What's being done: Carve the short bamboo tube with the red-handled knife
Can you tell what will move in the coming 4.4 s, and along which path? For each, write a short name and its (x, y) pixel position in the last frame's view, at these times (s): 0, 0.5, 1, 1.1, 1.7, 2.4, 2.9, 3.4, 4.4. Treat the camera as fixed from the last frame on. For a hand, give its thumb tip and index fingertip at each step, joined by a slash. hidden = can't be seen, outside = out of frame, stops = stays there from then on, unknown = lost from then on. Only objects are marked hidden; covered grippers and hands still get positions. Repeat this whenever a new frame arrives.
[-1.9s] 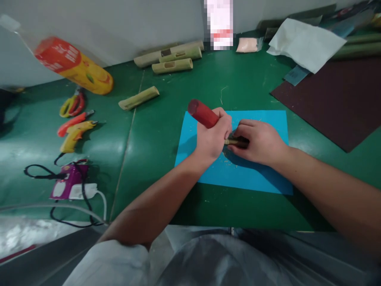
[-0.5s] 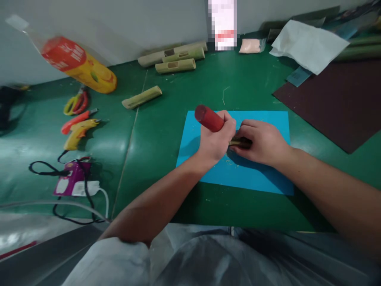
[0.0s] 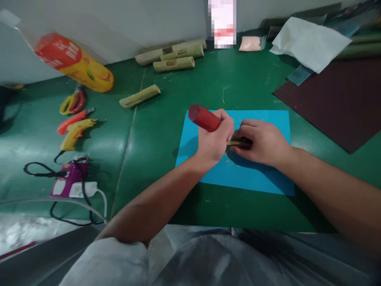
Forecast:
red-handled carving knife: (207, 119) (212, 127) (206, 123) (209, 122) (202, 115) (210, 120) (208, 118) (208, 121) (210, 118)

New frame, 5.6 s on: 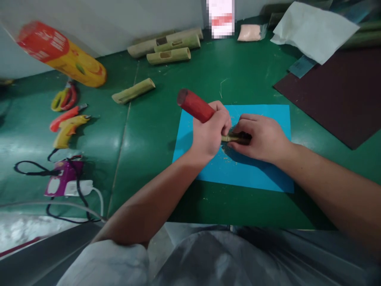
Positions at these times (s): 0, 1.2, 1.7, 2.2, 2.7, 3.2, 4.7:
red-handled carving knife: (199, 108) (209, 114) (202, 113) (208, 112) (197, 105) (208, 111) (200, 111)
left hand: (229, 107)/(218, 127) (236, 119)/(220, 134) (231, 110)/(224, 129) (238, 111)/(222, 130) (229, 100)/(216, 124) (236, 112)/(222, 130) (231, 108)/(219, 129)

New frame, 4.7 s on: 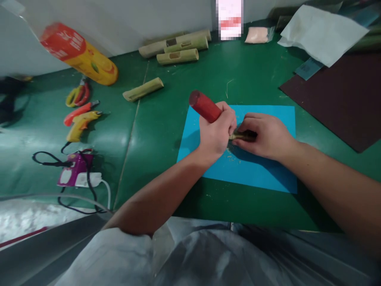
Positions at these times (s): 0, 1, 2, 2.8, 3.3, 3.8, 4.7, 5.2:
red-handled carving knife: (207, 109) (210, 111) (214, 111) (211, 117) (173, 144) (199, 144) (211, 119) (221, 118)
left hand: (237, 107)/(225, 127) (242, 105)/(228, 127) (244, 107)/(227, 128) (246, 108)/(229, 130) (214, 106)/(212, 134) (240, 118)/(229, 137) (246, 106)/(230, 129) (245, 113)/(229, 131)

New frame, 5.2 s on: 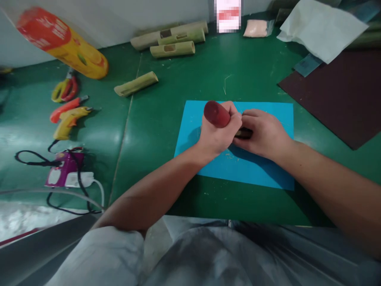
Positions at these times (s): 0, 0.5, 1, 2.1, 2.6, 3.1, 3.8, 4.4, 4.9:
red-handled carving knife: (218, 115) (208, 107) (214, 114) (210, 111) (214, 114) (200, 87) (204, 92) (206, 98) (207, 88)
short dark green bamboo tube: (240, 133) (235, 133) (240, 131) (236, 133) (238, 132) (231, 132) stops
left hand: (243, 110)/(227, 128) (242, 95)/(224, 125) (251, 111)/(225, 131) (247, 99)/(228, 126) (249, 105)/(231, 126) (233, 99)/(216, 119) (235, 105)/(216, 124) (235, 100)/(224, 121) (236, 100)/(218, 119)

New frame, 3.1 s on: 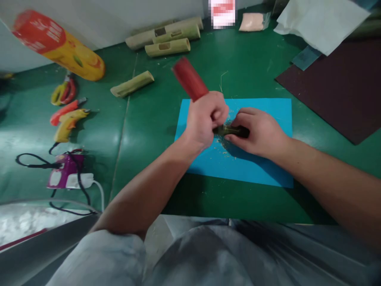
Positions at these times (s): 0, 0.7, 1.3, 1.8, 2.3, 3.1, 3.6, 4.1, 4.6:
red-handled carving knife: (194, 85) (197, 90) (200, 95) (201, 86) (201, 89) (204, 91) (206, 97) (203, 87) (208, 96)
left hand: (229, 96)/(211, 117) (230, 102)/(211, 122) (230, 97)/(220, 118) (231, 97)/(214, 117) (232, 90)/(217, 115) (232, 97)/(220, 117) (235, 98)/(221, 117) (231, 100)/(215, 118) (234, 101)/(222, 116)

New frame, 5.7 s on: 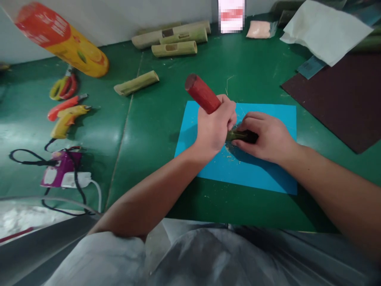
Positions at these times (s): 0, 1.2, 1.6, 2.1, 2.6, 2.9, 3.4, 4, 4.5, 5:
red-handled carving knife: (205, 97) (211, 99) (226, 107) (209, 90) (221, 100) (202, 94) (178, 77) (198, 87) (189, 91) (205, 107)
left hand: (236, 101)/(223, 121) (237, 105)/(227, 122) (250, 110)/(234, 123) (235, 102)/(222, 119) (250, 100)/(227, 121) (237, 99)/(219, 122) (222, 62)/(212, 104) (234, 77)/(226, 108) (218, 50)/(226, 103) (235, 100)/(232, 116)
right hand: (235, 141)/(241, 139) (235, 141)/(239, 139) (235, 140)/(236, 138) (233, 141)/(238, 139) (234, 141)/(235, 139) (233, 142)/(238, 140) (233, 136)/(235, 132) stops

